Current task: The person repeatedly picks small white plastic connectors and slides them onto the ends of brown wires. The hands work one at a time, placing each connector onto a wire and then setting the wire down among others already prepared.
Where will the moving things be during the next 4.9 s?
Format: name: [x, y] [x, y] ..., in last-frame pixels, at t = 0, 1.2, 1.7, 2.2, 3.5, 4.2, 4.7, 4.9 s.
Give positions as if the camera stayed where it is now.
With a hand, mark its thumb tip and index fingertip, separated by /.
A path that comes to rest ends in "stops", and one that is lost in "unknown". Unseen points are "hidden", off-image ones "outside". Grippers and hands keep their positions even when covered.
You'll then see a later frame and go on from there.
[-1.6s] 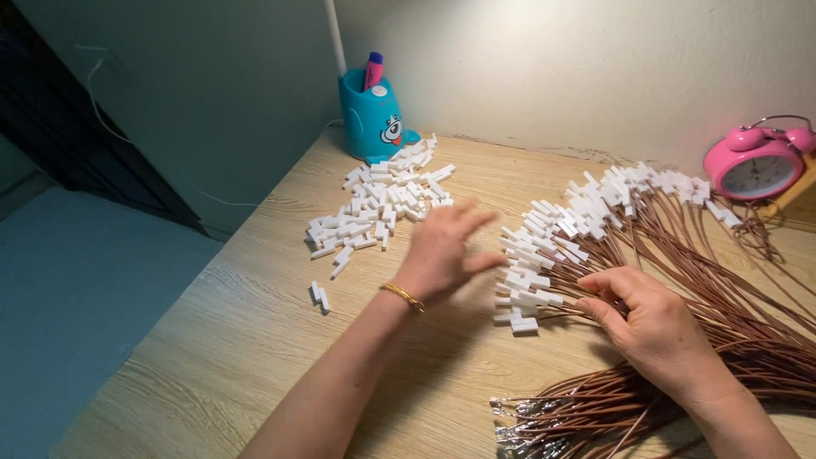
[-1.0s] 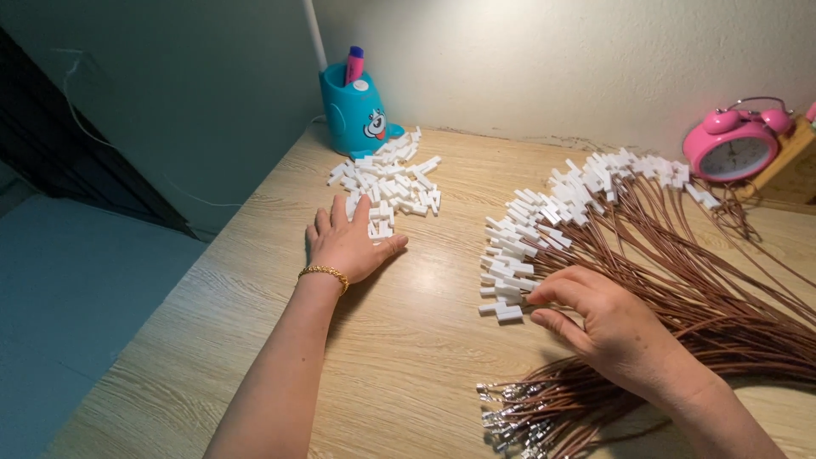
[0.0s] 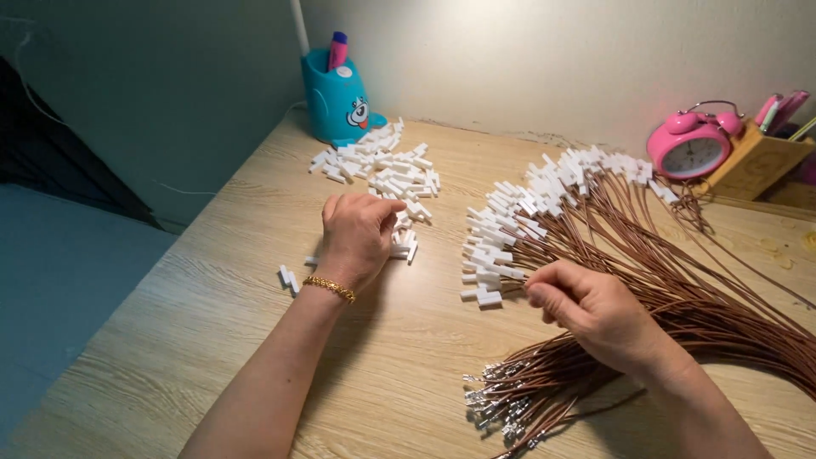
white plastic connector: hidden [443, 240] [488, 258] [489, 258] [503, 271] stops
brown wire with metal terminal: [523, 288] [532, 265] [538, 269] [535, 274] [524, 281] [527, 280] [536, 281] [536, 281]
left hand: [393, 217]/[405, 212] [444, 254]/[435, 241] [486, 268]/[489, 252] [485, 269]/[490, 251] [498, 284]/[500, 266] [404, 251]/[403, 233] [401, 248]/[400, 248] [398, 230]/[400, 242]
right hand: [532, 296]/[525, 300] [547, 274]/[540, 267] [548, 270]/[544, 267] [542, 278]/[540, 273] [526, 285]/[527, 289] [529, 295]/[528, 281] [517, 353]/[543, 355] [522, 360]/[527, 362]

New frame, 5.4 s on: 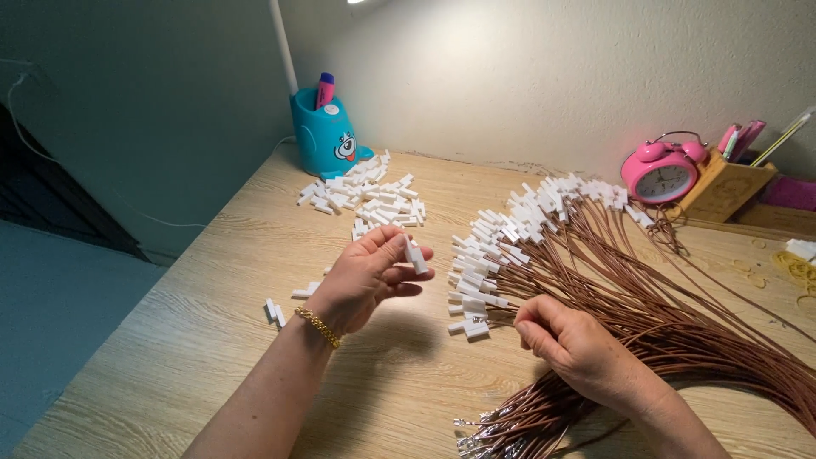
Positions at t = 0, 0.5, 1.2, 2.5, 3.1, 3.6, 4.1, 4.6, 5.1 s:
white plastic connector: [416, 255] [461, 285] [468, 293] [470, 299] [474, 300] [478, 304] [484, 309] [488, 301] [490, 302]
brown wire with metal terminal: [509, 323] [512, 305] [507, 308] [502, 311] [502, 311] [499, 314] [499, 316] [511, 308] [517, 310]
left hand: [405, 234]/[407, 244] [450, 273]/[449, 294] [471, 289]/[465, 277] [470, 292]/[466, 285] [469, 292]/[468, 286] [478, 298]/[473, 291] [483, 304]/[480, 297] [389, 287]/[395, 265] [366, 277]/[368, 268]
right hand: [521, 328]/[523, 335] [520, 309]/[520, 310] [513, 315]/[512, 317] [508, 314]/[513, 316] [510, 311]/[515, 316] [504, 315]/[511, 322] [499, 316]/[505, 319] [511, 310]/[509, 303] [509, 397]/[527, 392]

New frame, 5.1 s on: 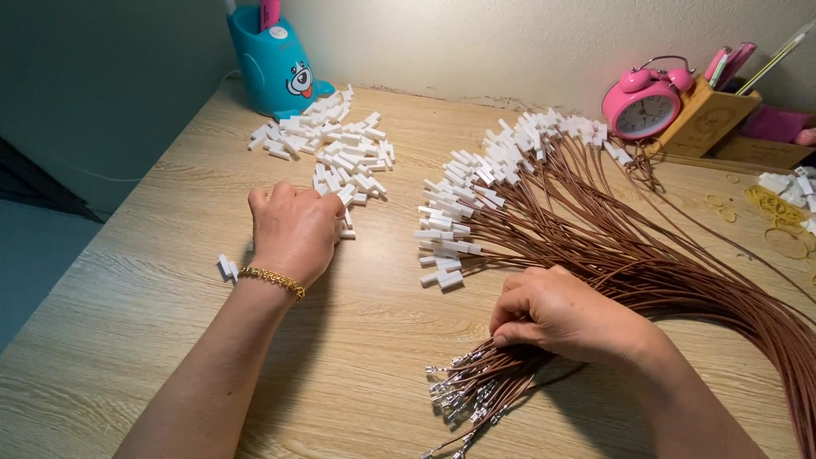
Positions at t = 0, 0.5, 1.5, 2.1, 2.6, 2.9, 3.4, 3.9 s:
white plastic connector: hidden hidden [439, 234] [441, 238] [456, 246] [457, 246] [462, 249] [469, 254]
brown wire with metal terminal: [490, 343] [495, 293] [508, 241] [495, 253] [493, 256] [494, 253] [490, 258] [489, 262]
left hand: [334, 228]/[336, 218] [340, 214]/[342, 229] [441, 236]/[450, 225] [439, 232]/[440, 238] [454, 241]/[453, 250] [453, 242]/[460, 249] [461, 246]/[455, 253] [472, 257]/[461, 255]
right hand: [486, 343]/[504, 337] [497, 291]/[497, 291] [510, 248]/[500, 244] [503, 245]/[500, 249] [500, 258]/[500, 263] [503, 254]/[502, 263] [497, 259]/[497, 272] [491, 266]/[490, 271]

